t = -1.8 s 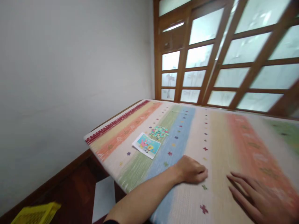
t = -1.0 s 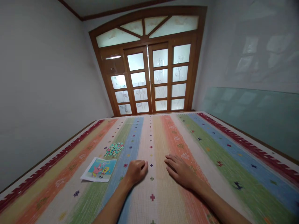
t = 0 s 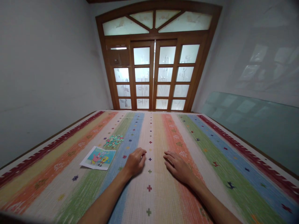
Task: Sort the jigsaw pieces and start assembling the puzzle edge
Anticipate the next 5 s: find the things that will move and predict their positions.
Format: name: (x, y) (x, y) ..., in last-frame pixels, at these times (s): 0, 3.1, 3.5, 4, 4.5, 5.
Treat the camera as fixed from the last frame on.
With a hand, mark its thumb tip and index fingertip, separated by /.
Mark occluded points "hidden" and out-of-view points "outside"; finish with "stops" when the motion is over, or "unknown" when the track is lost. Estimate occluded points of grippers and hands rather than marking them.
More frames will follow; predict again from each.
left hand: (144, 156)/(147, 156) (151, 165)/(151, 165) (149, 162)/(151, 161) (149, 151)/(152, 143) (148, 160)/(151, 150) (149, 162)/(151, 151)

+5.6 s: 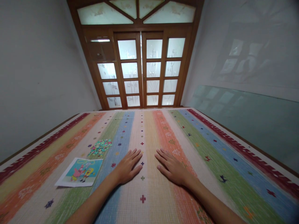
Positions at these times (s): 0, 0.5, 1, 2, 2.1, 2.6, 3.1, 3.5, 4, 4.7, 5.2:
pile of jigsaw pieces: (100, 147) (100, 147) (100, 147) (100, 147) (104, 145) (108, 142) (116, 141) (121, 143) (119, 145) (120, 144) (118, 147)
left hand: (142, 167)/(143, 155) (142, 167)/(143, 154) (142, 167)/(143, 155) (109, 146)/(99, 139) (110, 146)/(101, 139) (116, 142)/(108, 136) (122, 141)/(118, 135) (117, 139)/(117, 132) (102, 149)/(97, 140) (114, 143)/(108, 139) (116, 145)/(117, 137)
right hand: (158, 167)/(154, 156) (158, 167)/(154, 155) (158, 167)/(154, 156) (158, 167)/(154, 156) (158, 167)/(154, 156) (158, 167)/(155, 156) (159, 167)/(154, 156) (158, 167)/(155, 156) (158, 167)/(155, 157) (127, 142)/(125, 139) (114, 144)/(112, 140)

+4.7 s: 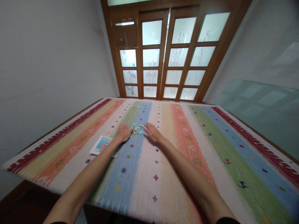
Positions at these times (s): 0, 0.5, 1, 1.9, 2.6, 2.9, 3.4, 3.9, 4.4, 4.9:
pile of jigsaw pieces: (137, 129) (135, 132) (142, 136) (160, 147) (166, 155) (166, 154) (164, 155) (164, 154) (166, 158) (167, 160)
left hand: (133, 128)/(127, 124) (134, 130)/(134, 124) (145, 134)/(145, 128) (157, 148)/(155, 133) (169, 166)/(169, 145) (170, 159)/(169, 144) (158, 139)/(162, 133) (165, 158)/(165, 143) (165, 159)/(166, 147) (159, 151)/(161, 153)
right hand: (144, 129)/(142, 126) (132, 129)/(131, 125) (142, 134)/(140, 128) (164, 147)/(163, 135) (168, 161)/(165, 145) (167, 160)/(165, 144) (171, 161)/(168, 144) (165, 161)/(164, 143) (167, 165)/(165, 148) (187, 144)/(175, 144)

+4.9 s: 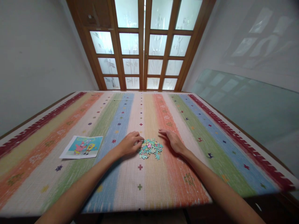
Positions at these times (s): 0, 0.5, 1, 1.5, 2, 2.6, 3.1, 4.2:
turquoise jigsaw piece: (142, 139) (139, 133) (131, 129) stops
pale jigsaw piece: hidden hidden hidden hidden (139, 144) (125, 131) stops
left hand: (142, 142)/(144, 143) (137, 134)/(140, 136) (132, 130)/(132, 130) (137, 139)/(140, 139) (141, 147)/(141, 148) (124, 131)/(125, 133) (124, 131)/(126, 131) (134, 147)/(134, 148)
right hand: (167, 131)/(157, 132) (167, 133)/(158, 137) (166, 134)/(157, 137) (164, 135)/(157, 139) (164, 135)/(157, 140) (163, 137)/(157, 140) stops

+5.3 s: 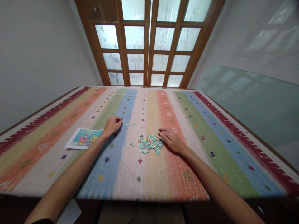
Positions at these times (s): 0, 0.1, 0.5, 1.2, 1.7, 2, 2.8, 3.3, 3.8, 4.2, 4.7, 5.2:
turquoise jigsaw piece: hidden hidden hidden (153, 133) (126, 119) stops
turquoise jigsaw piece: hidden hidden hidden hidden hidden hidden hidden hidden hidden (143, 139) (121, 131) (121, 127)
left hand: (122, 121)/(123, 123) (124, 120)/(125, 121) (151, 133)/(153, 132) (152, 132)/(152, 133) (125, 118)/(125, 119) (126, 119)/(125, 120) (132, 123)/(130, 119) (139, 128)/(140, 126) (157, 147)/(155, 144) (144, 141)/(144, 138) (121, 132)/(121, 131) (121, 129)/(121, 128)
right hand: (161, 135)/(157, 137) (160, 135)/(157, 137) (160, 135)/(155, 135) (164, 133)/(160, 133) (163, 139)/(160, 138) (163, 143)/(160, 141) (163, 144)/(162, 144) (163, 143)/(165, 143) (159, 143)/(160, 143) (162, 133)/(161, 135) (166, 130)/(164, 133) (165, 131)/(164, 134)

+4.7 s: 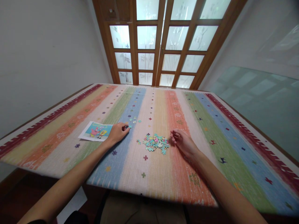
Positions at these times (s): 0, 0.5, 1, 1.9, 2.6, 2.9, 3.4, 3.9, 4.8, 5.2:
turquoise jigsaw piece: hidden hidden hidden (143, 142) (130, 123) stops
left hand: (128, 128)/(129, 128) (129, 125)/(129, 124) (143, 143)/(143, 143) (143, 145)/(144, 145) (129, 125)/(129, 125) (125, 121)/(125, 120) (127, 121)/(128, 121) (145, 140)/(147, 139) (140, 136)/(144, 139) (150, 142)/(152, 141)
right hand: (173, 130)/(171, 133) (172, 131)/(171, 134) (172, 131)/(171, 135) (171, 131)/(170, 136) (170, 132)/(170, 137) (170, 132)/(170, 137) (170, 133)/(169, 137) stops

